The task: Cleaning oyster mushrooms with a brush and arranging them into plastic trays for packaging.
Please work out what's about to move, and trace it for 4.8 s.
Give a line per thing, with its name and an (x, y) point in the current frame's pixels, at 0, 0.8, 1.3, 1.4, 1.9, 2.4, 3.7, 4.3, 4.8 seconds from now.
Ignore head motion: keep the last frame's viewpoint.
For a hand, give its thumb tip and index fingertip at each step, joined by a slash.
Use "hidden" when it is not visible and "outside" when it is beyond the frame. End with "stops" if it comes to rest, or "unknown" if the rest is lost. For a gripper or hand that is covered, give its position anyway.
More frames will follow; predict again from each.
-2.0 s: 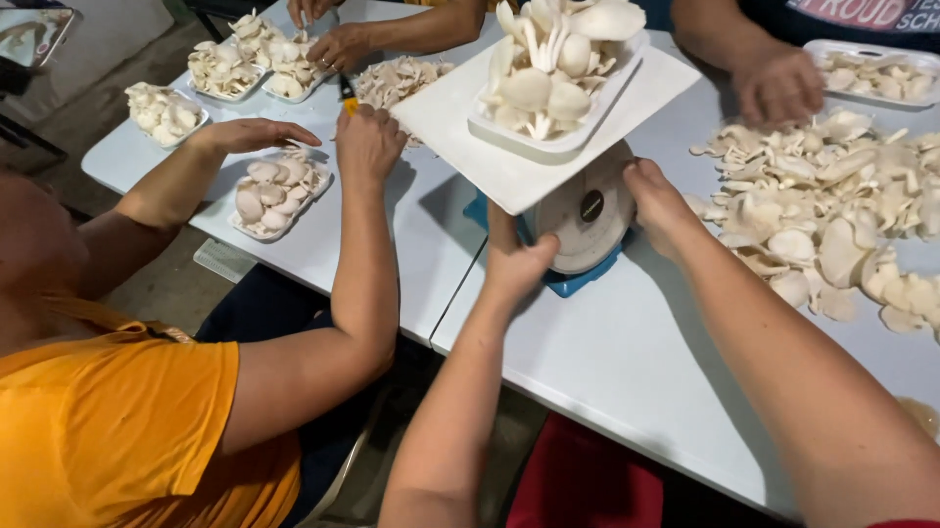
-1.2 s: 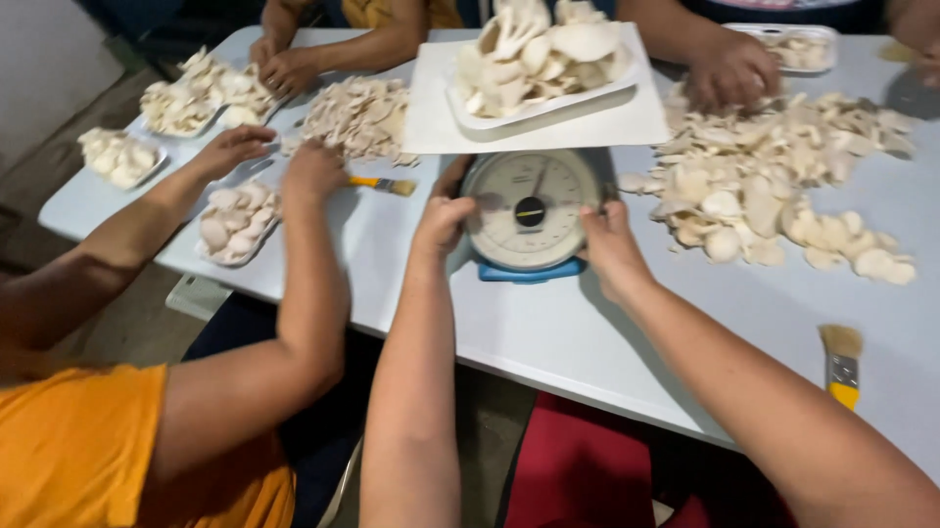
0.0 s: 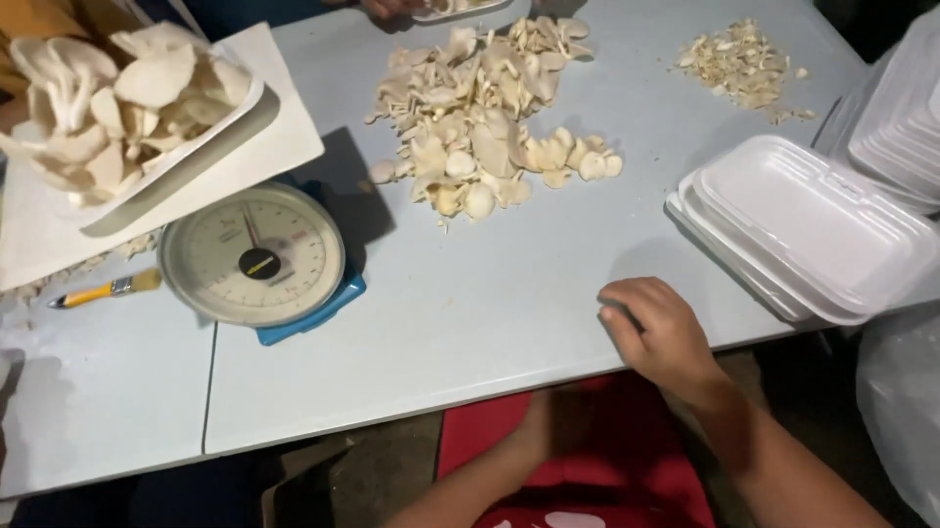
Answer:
yellow and black paintbrush: hidden (619, 274) (554, 93) (564, 84) (526, 126) (528, 119) (516, 132) (501, 130) (513, 113)
round white oyster mushroom: hidden hidden (490, 122) (482, 115) (439, 157) (407, 145) hidden hidden hidden
left hand: (598, 376)/(604, 348) (558, 325)/(588, 324) (471, 112)/(479, 102) (461, 111)/(470, 100) (415, 164)/(418, 148) (386, 165)/(380, 152) (489, 299)/(499, 297) (477, 237)/(478, 229) (409, 151)/(395, 128)
right hand: (607, 305)/(603, 293) (629, 271)/(614, 267) (571, 93)/(567, 90) (586, 85)/(577, 84) (557, 113)/(544, 118) (555, 109)/(549, 109) (545, 122)/(540, 122) (528, 132)/(522, 128) (537, 120)/(532, 116)

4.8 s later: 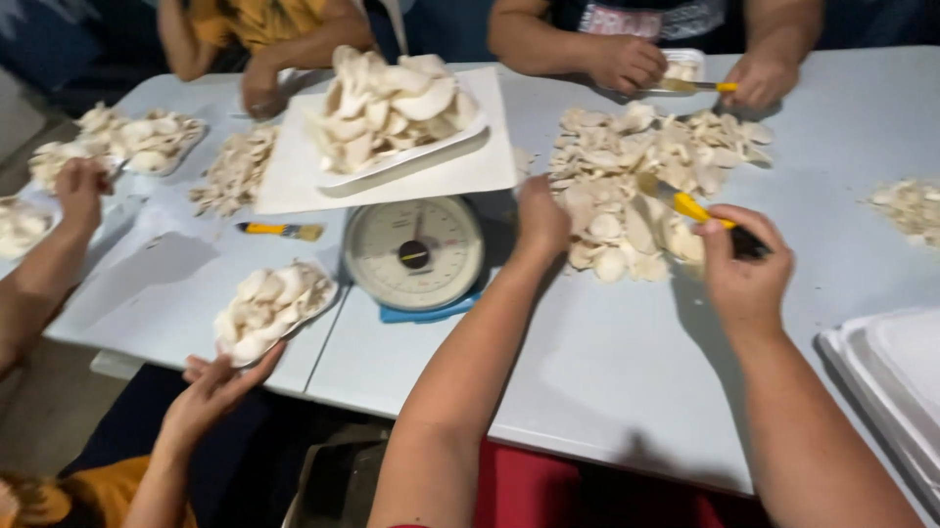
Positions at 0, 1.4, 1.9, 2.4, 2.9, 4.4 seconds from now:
yellow and black paintbrush: (692, 208) (660, 231) (675, 207) (703, 197) stops
left hand: (560, 206)/(555, 182) (552, 184)/(553, 172) (573, 194)/(579, 175) (584, 195)/(586, 179) (600, 213)/(605, 189) (573, 221)/(598, 214)
right hand: (712, 221)/(708, 216) (669, 237)/(670, 228) (696, 223)/(694, 212) (726, 215)/(721, 203) (725, 219)/(723, 208) (730, 221)/(726, 210)

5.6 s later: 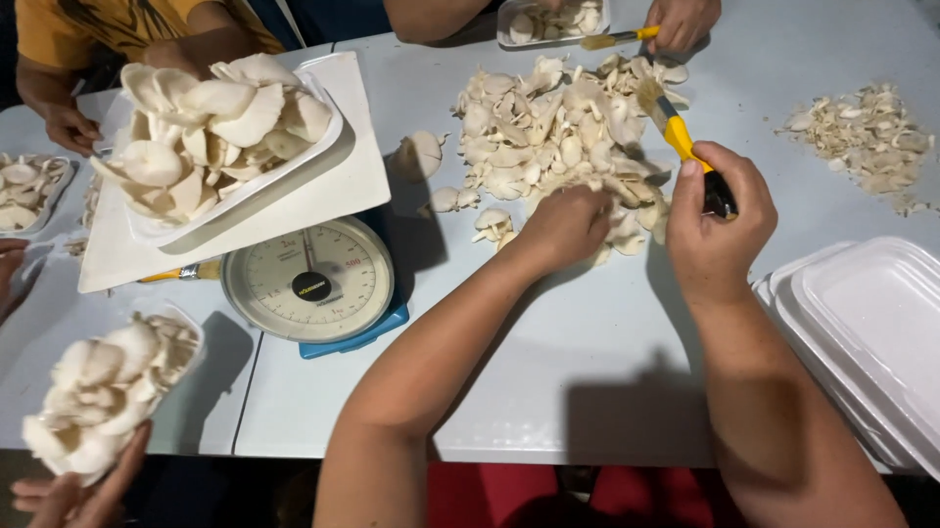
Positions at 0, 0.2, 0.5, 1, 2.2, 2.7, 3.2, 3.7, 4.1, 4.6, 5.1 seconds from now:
yellow and black paintbrush: (679, 138) (693, 133) (699, 127) (685, 128) (585, 191) (571, 216) (598, 192) (596, 189) (596, 192) (663, 132) (700, 112)
white oyster mushroom: hidden hidden hidden (587, 110) (504, 219) (492, 227) (226, 69) (133, 101) hidden hidden hidden
left hand: (603, 216)/(605, 215) (601, 187)/(615, 185) (624, 107)/(616, 92) (577, 100)/(586, 78) (492, 221)/(478, 206) (488, 208)/(478, 209) (195, 113)/(196, 111) (117, 86)/(107, 73) outside (226, 326)/(214, 310) (517, 162)/(527, 148)
right hand: (697, 165)/(697, 149) (708, 160)/(710, 145) (710, 156)/(713, 140) (689, 166)/(694, 146) (649, 176)/(628, 172) (619, 195)/(604, 191) (649, 174)/(634, 179) (645, 170)/(634, 178) (643, 172)/(629, 180) (712, 145)/(706, 135) (713, 154)/(717, 135)

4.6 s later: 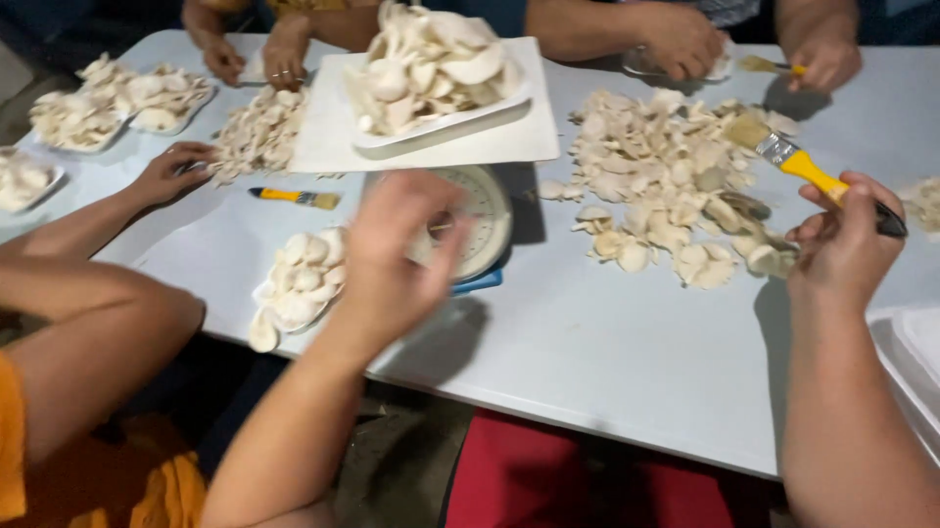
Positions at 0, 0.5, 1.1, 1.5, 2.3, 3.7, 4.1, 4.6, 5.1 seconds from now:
yellow and black paintbrush: (805, 167) (864, 149) (873, 147) (777, 175) (725, 204) (701, 212) (705, 211) (704, 212) (762, 182)
small white oyster mushroom: hidden hidden (729, 159) (654, 160) (583, 219) hidden hidden hidden hidden
left hand: (466, 215)/(461, 200) (641, 171)/(652, 162) (718, 164)/(738, 148) (645, 164)/(661, 137) (563, 210)/(583, 198) (337, 64)/(348, 38) (290, 48)/(286, 40) (256, 121)/(257, 96) (588, 289)/(596, 285)
right hand: (855, 186)/(847, 178) (867, 189)/(875, 173) (862, 187)/(874, 169) (813, 193)/(804, 180) (794, 210)/(769, 198) (746, 209)/(729, 205) (750, 208)/(734, 206) (751, 208)/(735, 209) (809, 192)/(799, 186)

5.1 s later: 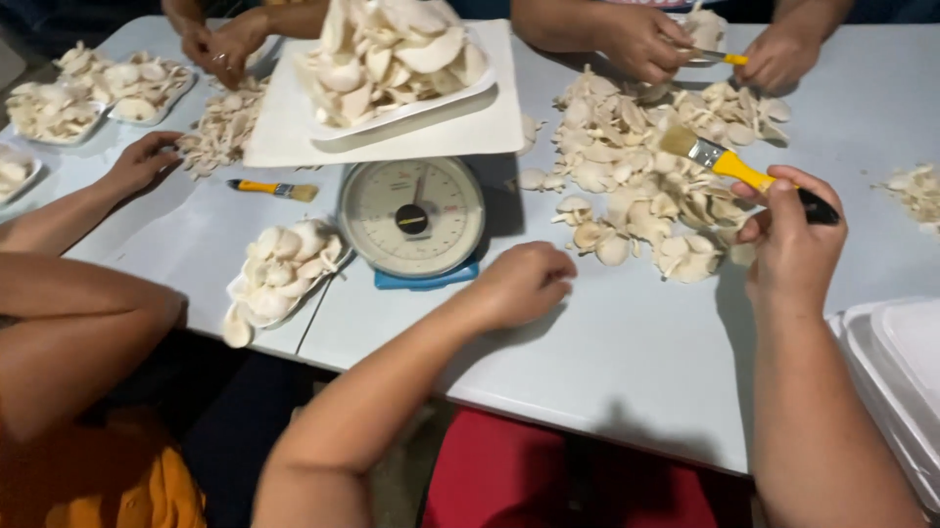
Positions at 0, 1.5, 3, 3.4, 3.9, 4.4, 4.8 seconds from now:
yellow and black paintbrush: (736, 169) (787, 151) (776, 153) (781, 153) (783, 156) (774, 158) (768, 158)
left hand: (559, 279)/(569, 275) (541, 130)/(543, 122) (646, 159)/(667, 153) (603, 166)/(607, 162) (619, 168)/(648, 145) (629, 165)/(629, 139) (630, 148)/(618, 132)
right hand: (783, 179)/(774, 172) (794, 176)/(799, 159) (780, 181)/(790, 160) (782, 183)/(792, 164) (784, 185)/(794, 166) (774, 184)/(783, 165) (763, 185)/(773, 167)

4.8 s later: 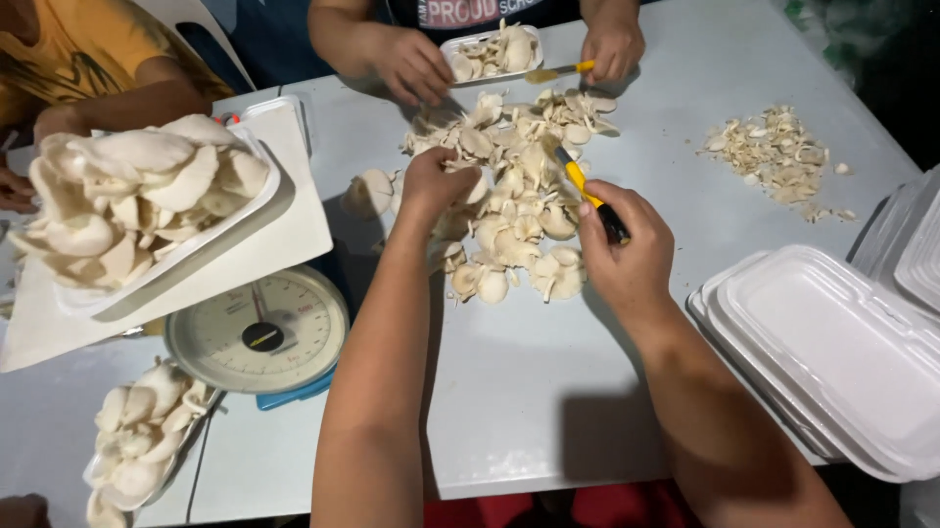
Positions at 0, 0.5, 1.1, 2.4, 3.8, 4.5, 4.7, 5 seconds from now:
yellow and black paintbrush: (577, 177) (549, 192) (559, 192) (572, 188) (551, 205) stops
flat oyster mushroom piece: (473, 186) (472, 228) (458, 211) (455, 271) outside hidden hidden hidden
left hand: (477, 180)/(464, 165) (455, 220)/(460, 210) (439, 194)/(436, 203) (424, 269)/(416, 250) outside outside outside outside
right hand: (583, 204)/(584, 185) (564, 213)/(562, 195) (594, 196)/(585, 188) (597, 192)/(594, 185) (577, 204)/(571, 199) stops

